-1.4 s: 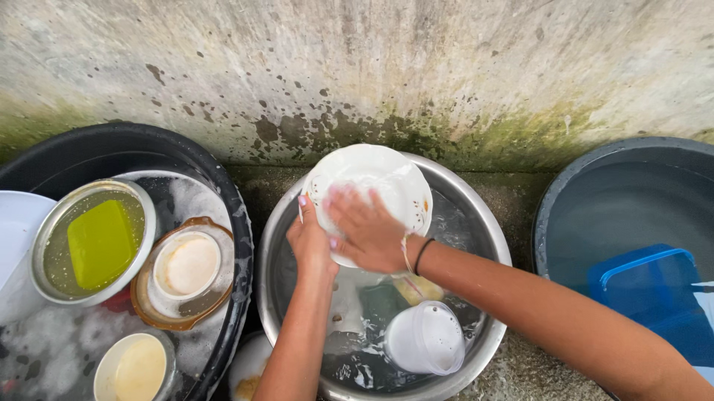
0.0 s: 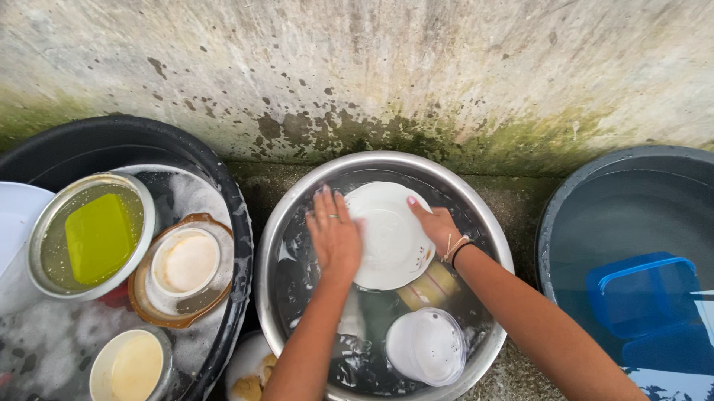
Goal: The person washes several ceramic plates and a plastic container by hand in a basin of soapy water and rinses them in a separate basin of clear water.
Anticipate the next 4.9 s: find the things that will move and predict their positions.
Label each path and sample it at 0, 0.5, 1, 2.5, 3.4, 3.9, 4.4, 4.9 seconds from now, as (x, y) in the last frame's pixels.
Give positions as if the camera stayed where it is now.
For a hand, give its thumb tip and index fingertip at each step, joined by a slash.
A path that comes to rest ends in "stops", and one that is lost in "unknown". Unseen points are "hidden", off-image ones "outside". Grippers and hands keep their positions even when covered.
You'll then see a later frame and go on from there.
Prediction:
white plate with brown floral rim: (385, 235) (380, 234) (381, 231) (381, 238) (385, 234) (385, 228) (412, 212) (397, 220)
left hand: (361, 218)/(334, 191) (393, 227)/(377, 191) (392, 223)/(376, 189) (405, 234)/(411, 195) (427, 233)/(421, 198) (413, 223)/(385, 186) (402, 218)/(376, 182) (407, 235)/(387, 201)
right hand: (410, 199)/(408, 218) (422, 205)/(409, 222) (425, 209)/(410, 217) (424, 210)/(409, 218) (436, 202)/(429, 232) (439, 195)/(426, 223) (458, 180)/(455, 217) (442, 186)/(439, 220)

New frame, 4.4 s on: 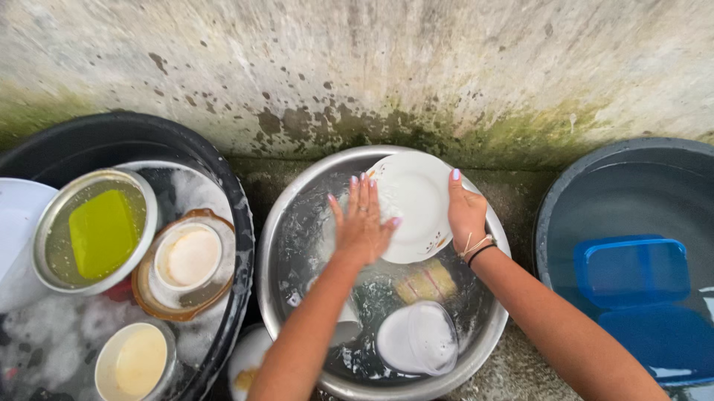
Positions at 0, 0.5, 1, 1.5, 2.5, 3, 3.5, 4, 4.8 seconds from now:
white plate with brown floral rim: (409, 207) (394, 215) (385, 221) (397, 220) (459, 172) (653, 205) (640, 228) (617, 235) (637, 256)
plain white plate: (353, 232) (353, 232) (353, 232) (353, 232) (353, 232) (353, 232) (353, 232) (353, 232) (368, 227)
left hand: (399, 213)/(373, 177) (405, 230)/(384, 197) (411, 229)/(387, 198) (371, 228)/(340, 190) (398, 179)/(398, 190) (522, 231)/(514, 210) (563, 275)/(565, 242) (418, 222)/(413, 195) (382, 245)/(376, 207)
right hand: (455, 175)/(453, 212) (438, 180)/(436, 215) (426, 187)/(431, 223) (427, 197)/(424, 206) (500, 157)/(496, 161) (692, 234)/(682, 230) (671, 249)/(673, 256) (636, 258)/(688, 268) (413, 233)/(421, 222)

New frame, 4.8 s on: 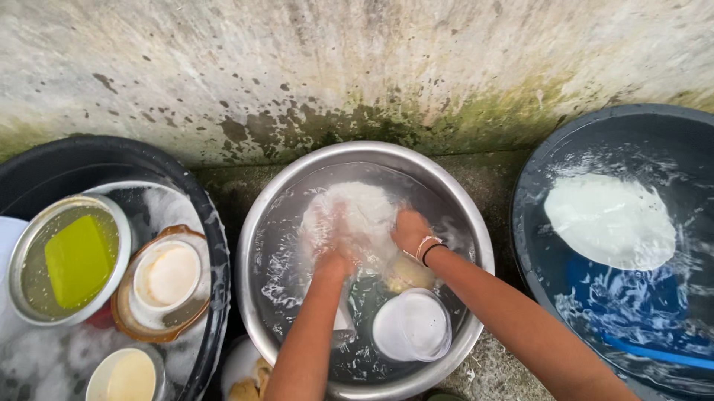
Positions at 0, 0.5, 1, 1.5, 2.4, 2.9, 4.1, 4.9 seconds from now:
plain white plate: (350, 226) (353, 229) (344, 227) (341, 196) (351, 220) (339, 229) (314, 234) (314, 234)
pale lavender plate with flower pattern: hidden hidden hidden hidden hidden hidden (368, 216) (385, 210)
left hand: (361, 244)/(351, 206) (334, 237)/(308, 233) (310, 222)/(293, 219) (313, 181)/(299, 170) (325, 218)/(297, 201) (388, 229)/(373, 195) (380, 185)/(387, 196) (389, 216)/(369, 171)
right hand: (394, 228)/(401, 216) (400, 235)/(398, 221) (394, 239)/(389, 232) (393, 224)/(384, 207) (400, 206)/(391, 208) (396, 224)/(389, 215) (422, 187)/(408, 187) (438, 172)/(422, 177)

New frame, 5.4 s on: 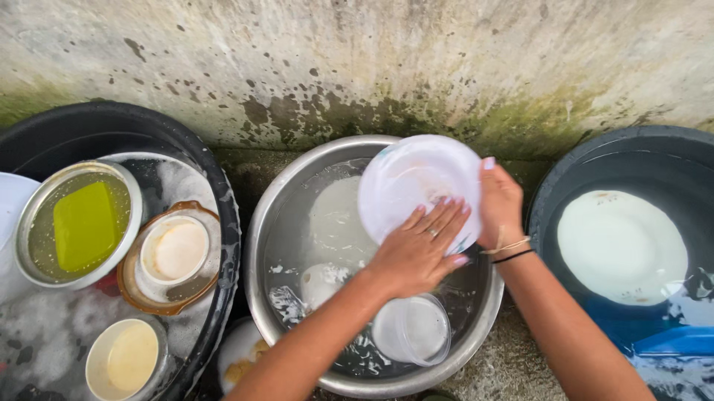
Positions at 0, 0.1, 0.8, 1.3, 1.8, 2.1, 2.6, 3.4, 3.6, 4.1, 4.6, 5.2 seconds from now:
pale lavender plate with flower pattern: (422, 197) (426, 200) (414, 195) (383, 219) (377, 227) (390, 208) (389, 206) (387, 206) (389, 209) (392, 212) (363, 191) (378, 156)
left hand: (455, 252)/(454, 202) (432, 239)/(425, 190) (391, 232)/(396, 196) (377, 220)/(351, 192) (394, 198)/(375, 160) (409, 232)/(405, 194) (420, 230)/(412, 192) (396, 212)/(383, 175) (410, 228)/(403, 194) (424, 272)/(421, 217) (370, 230)/(383, 202) (344, 144)/(349, 137)
right hand: (488, 162)/(465, 166) (491, 161)/(468, 168) (480, 169)/(457, 173) (427, 191)/(410, 200) (428, 192)/(412, 205) (446, 179)/(425, 190) (442, 172)/(424, 190) (425, 196)/(413, 207) (432, 197)/(419, 206) (438, 193)/(421, 204) (431, 203)/(416, 208) (441, 166)/(425, 167)

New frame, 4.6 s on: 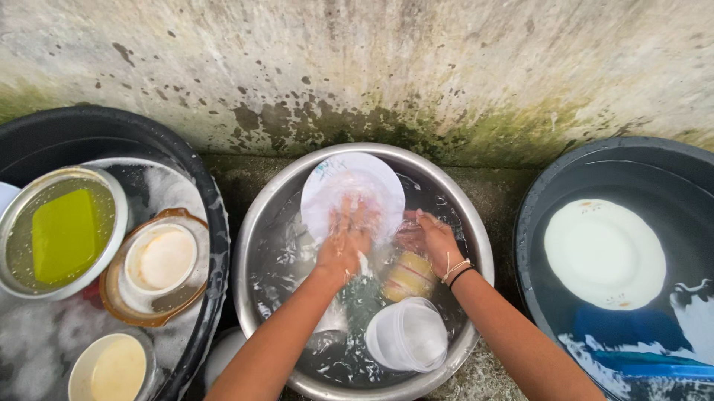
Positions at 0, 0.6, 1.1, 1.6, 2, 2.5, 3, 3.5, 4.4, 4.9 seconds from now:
pale lavender plate with flower pattern: (353, 202) (366, 168) (411, 208) (411, 206) (408, 209) (406, 218) (412, 215) stops
left hand: (360, 240)/(372, 212) (332, 157)/(338, 150) (305, 206)/(322, 207) (461, 185)/(470, 161) (439, 204)/(427, 165) (436, 202)/(430, 169) (439, 198)/(408, 157) (410, 180)/(389, 166) (392, 199)/(368, 159) (404, 204)/(371, 157)
right hand: (420, 213)/(406, 218) (429, 177)/(413, 177) (451, 177)/(431, 193) (452, 179)/(432, 189) (464, 182)/(444, 210) (450, 178)/(434, 211) (458, 179)/(439, 209) (440, 191)/(441, 230) (435, 196)/(439, 231) (431, 200)/(436, 231)

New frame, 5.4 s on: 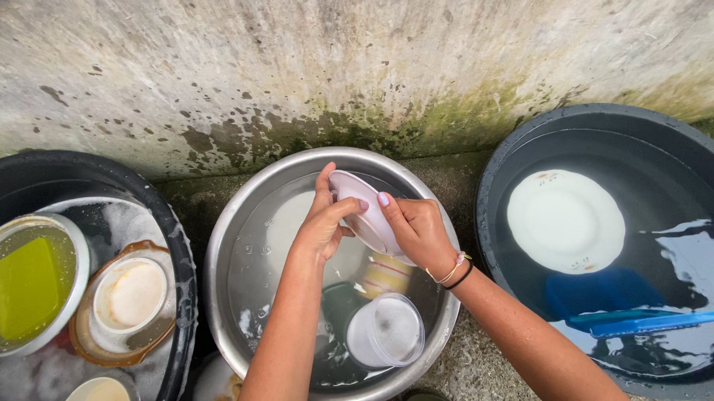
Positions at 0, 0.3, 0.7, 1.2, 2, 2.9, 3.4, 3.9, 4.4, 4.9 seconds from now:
pale lavender plate with flower pattern: (370, 216) (370, 216) (358, 225) (354, 225) (339, 223) (352, 233) (343, 217) (336, 221) (356, 208) (357, 221)
left hand: (360, 205)/(331, 164) (358, 204)/(332, 165) (317, 202)/(330, 203) (299, 210)/(318, 210) (284, 205)/(304, 205) (324, 218)/(295, 200) (363, 215)/(347, 174) (372, 203)/(355, 165) (385, 261)/(374, 217) (355, 236)/(345, 199)
right hand: (383, 197)/(395, 226) (382, 200)/(391, 227) (337, 261)/(333, 239) (329, 259)/(320, 220) (350, 202)/(357, 169) (393, 195)/(382, 219) (400, 180)/(385, 203) (392, 179)/(385, 209) (414, 175)/(396, 197) (407, 182)/(396, 209)

